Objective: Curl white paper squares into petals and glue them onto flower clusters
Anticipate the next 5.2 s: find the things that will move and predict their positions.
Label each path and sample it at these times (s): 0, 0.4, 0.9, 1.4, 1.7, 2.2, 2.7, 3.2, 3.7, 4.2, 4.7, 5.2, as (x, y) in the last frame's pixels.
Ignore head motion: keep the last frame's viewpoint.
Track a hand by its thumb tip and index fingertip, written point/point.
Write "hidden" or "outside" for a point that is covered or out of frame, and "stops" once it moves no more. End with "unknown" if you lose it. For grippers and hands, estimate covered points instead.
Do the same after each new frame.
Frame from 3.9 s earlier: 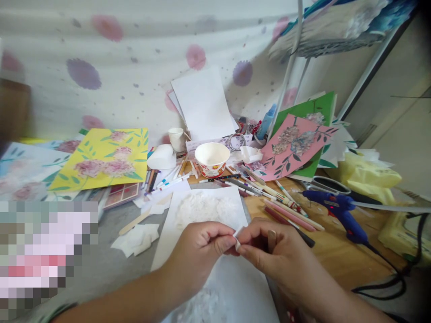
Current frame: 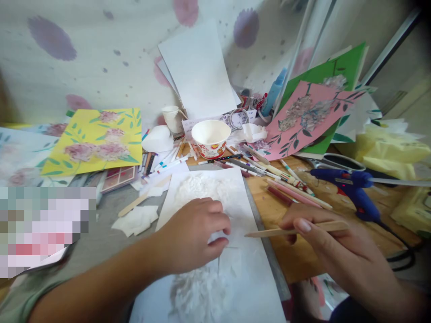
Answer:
wooden craft stick: (296, 231) (296, 239) (266, 242) (275, 228) (279, 227) (281, 225) (282, 226) (277, 219) (277, 216) (289, 231) (278, 229) (277, 223)
white paper square: (231, 264) (231, 264) (240, 246) (240, 236) (243, 237) (242, 242) (241, 241) (241, 233) (239, 231) (238, 229) (236, 231) (238, 223)
left hand: (222, 240)/(226, 241) (229, 250)/(229, 257) (233, 247)/(234, 253) (239, 245)/(233, 244) (243, 242)/(239, 244) (238, 235)/(236, 239) (245, 239)/(238, 242) (244, 236)/(240, 237) (243, 238)/(236, 238) (245, 238)/(233, 239) (235, 239)/(232, 242) (246, 237)/(236, 239)
right hand: (295, 220)/(286, 240) (295, 222)/(294, 249) (248, 248)/(253, 260) (239, 242)/(247, 248) (240, 246)/(248, 249) (240, 249)/(253, 241) (243, 224)/(249, 237) (238, 231)/(245, 230) (240, 223)/(246, 231) (246, 233)/(242, 241) (243, 233)/(246, 245) (234, 238)/(240, 244)

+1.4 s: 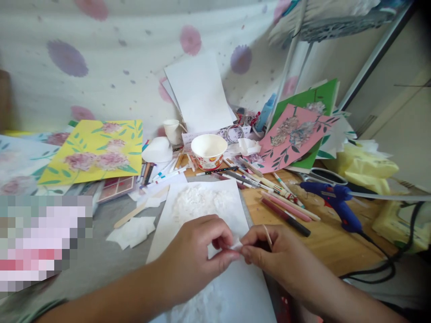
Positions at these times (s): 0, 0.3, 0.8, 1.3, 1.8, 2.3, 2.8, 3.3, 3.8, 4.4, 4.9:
wooden craft stick: (268, 237) (271, 236) (273, 234) (274, 234) (270, 228) (269, 226) (279, 239) (270, 238) (270, 232) (288, 224) (258, 224)
white paper square: (236, 245) (239, 246) (238, 251) (238, 249) (237, 242) (236, 240) (235, 238) (233, 240) (234, 233) (213, 215) (216, 230)
white paper square: hidden hidden hidden hidden hidden hidden hidden hidden hidden (257, 247) (234, 247)
left hand: (235, 254)/(229, 253) (239, 251)/(235, 254) (234, 244)/(232, 248) (241, 248)/(234, 251) (239, 244)/(236, 245) (239, 247)/(232, 247) (241, 247)/(229, 248) (231, 248)/(229, 251) (241, 245)/(232, 248) (211, 210)/(207, 214) (226, 254)/(225, 237)
right hand: (235, 251)/(243, 257) (236, 254)/(244, 258) (236, 258)/(248, 250) (239, 233)/(244, 246) (235, 240)/(241, 239) (236, 232)/(241, 240) (241, 241)/(238, 249) (239, 242)/(242, 254) (231, 247)/(236, 253) (255, 238)/(262, 243) (241, 238)/(242, 243)

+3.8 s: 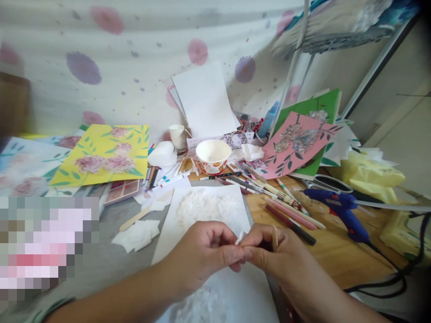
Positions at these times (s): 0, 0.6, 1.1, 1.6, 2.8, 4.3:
wooden craft stick: (275, 239) (293, 232) (263, 231) (279, 223) (273, 230) (274, 245)
white paper square: (240, 239) (218, 220) (221, 235) (230, 237) (228, 232) hidden
white paper square: hidden (262, 254) (238, 253) (221, 271) (221, 271) (236, 253)
left hand: (248, 251)/(238, 255) (216, 215)/(212, 219) (232, 261)/(230, 243) (225, 227)/(224, 232) (217, 247)/(220, 252) (238, 246)/(234, 240)
right hand: (237, 253)/(242, 259) (260, 245)/(267, 250) (246, 244)/(247, 250) (276, 196)/(265, 217) (270, 219)/(269, 233) (242, 249)/(248, 260)

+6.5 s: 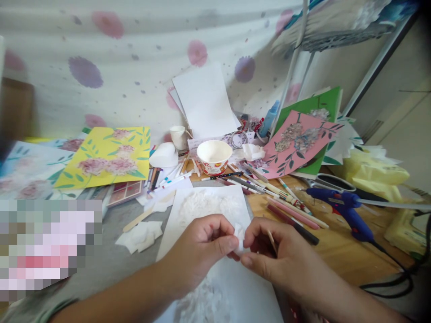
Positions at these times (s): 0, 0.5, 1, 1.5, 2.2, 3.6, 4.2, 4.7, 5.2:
wooden craft stick: (273, 243) (258, 247) (268, 239) (275, 236) (260, 217) (279, 222) (251, 222) (266, 209) (260, 216)
white paper square: (240, 240) (237, 237) (235, 236) (231, 232) stops
left hand: (244, 240)/(235, 245) (240, 236)/(231, 242) (233, 232)/(228, 232) (228, 229)/(224, 232) (227, 228)/(223, 227) (225, 225)/(225, 231) (221, 223)/(225, 225) (214, 234)/(226, 239) (215, 243)/(225, 247)
right hand: (238, 256)/(245, 253) (237, 250)/(243, 257) (240, 244)/(253, 259) (255, 243)/(263, 256) (237, 222)/(239, 226) (271, 211)/(267, 232) (243, 213)/(248, 231) (262, 195)/(259, 209) (254, 203)/(253, 221)

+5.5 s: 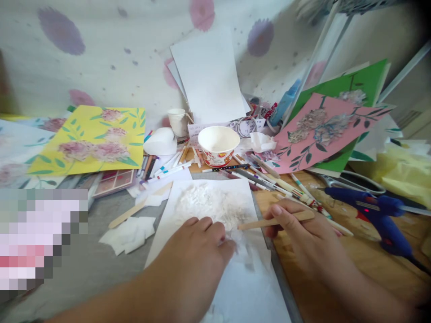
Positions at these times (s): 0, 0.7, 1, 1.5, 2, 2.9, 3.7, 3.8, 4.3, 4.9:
wooden craft stick: (276, 221) (274, 231) (277, 228) (303, 249) (299, 275) (245, 259) (295, 293) (284, 266) (319, 261) (252, 258)
white paper square: (234, 239) (231, 239) (232, 242) (241, 256) (234, 249) (229, 236) (229, 239) (229, 239) (238, 235) (231, 240)
left hand: (216, 261)/(233, 254) (215, 263)/(227, 259) (218, 256)/(220, 267) (231, 260)/(236, 267) (228, 251)/(230, 258) (221, 243)/(220, 256) (219, 235)/(223, 244) (221, 237)/(225, 246) (225, 240)/(224, 246) (221, 240)/(221, 251)
right hand: (271, 204)/(267, 222) (269, 217)/(271, 243) (274, 213)/(270, 234) (299, 230)/(288, 250) (293, 270)/(287, 290) (253, 288)/(252, 297) (291, 281)/(273, 285) (298, 277)/(281, 275) (311, 248)/(298, 252) (275, 269)/(266, 290)

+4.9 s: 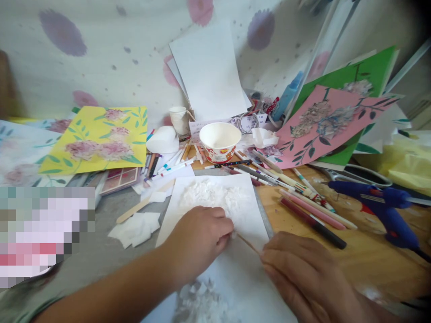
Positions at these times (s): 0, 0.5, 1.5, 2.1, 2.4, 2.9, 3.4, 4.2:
wooden craft stick: (255, 249) (249, 259) (280, 273) (250, 250) (251, 249) (280, 270) (329, 256) (258, 220)
left hand: (224, 233)/(224, 244) (230, 234)/(231, 231) (221, 231)/(226, 239) (219, 241)/(222, 252) (220, 237)/(220, 248) (222, 244)/(219, 256) (219, 223)/(229, 227) (232, 236)/(230, 236)
right hand: (277, 259)/(268, 280) (262, 281)/(262, 296) (285, 266)/(265, 275) (270, 271)/(255, 287) (277, 268)/(258, 280) (290, 263)/(269, 273) (319, 249)/(305, 240) (246, 228)/(246, 233)

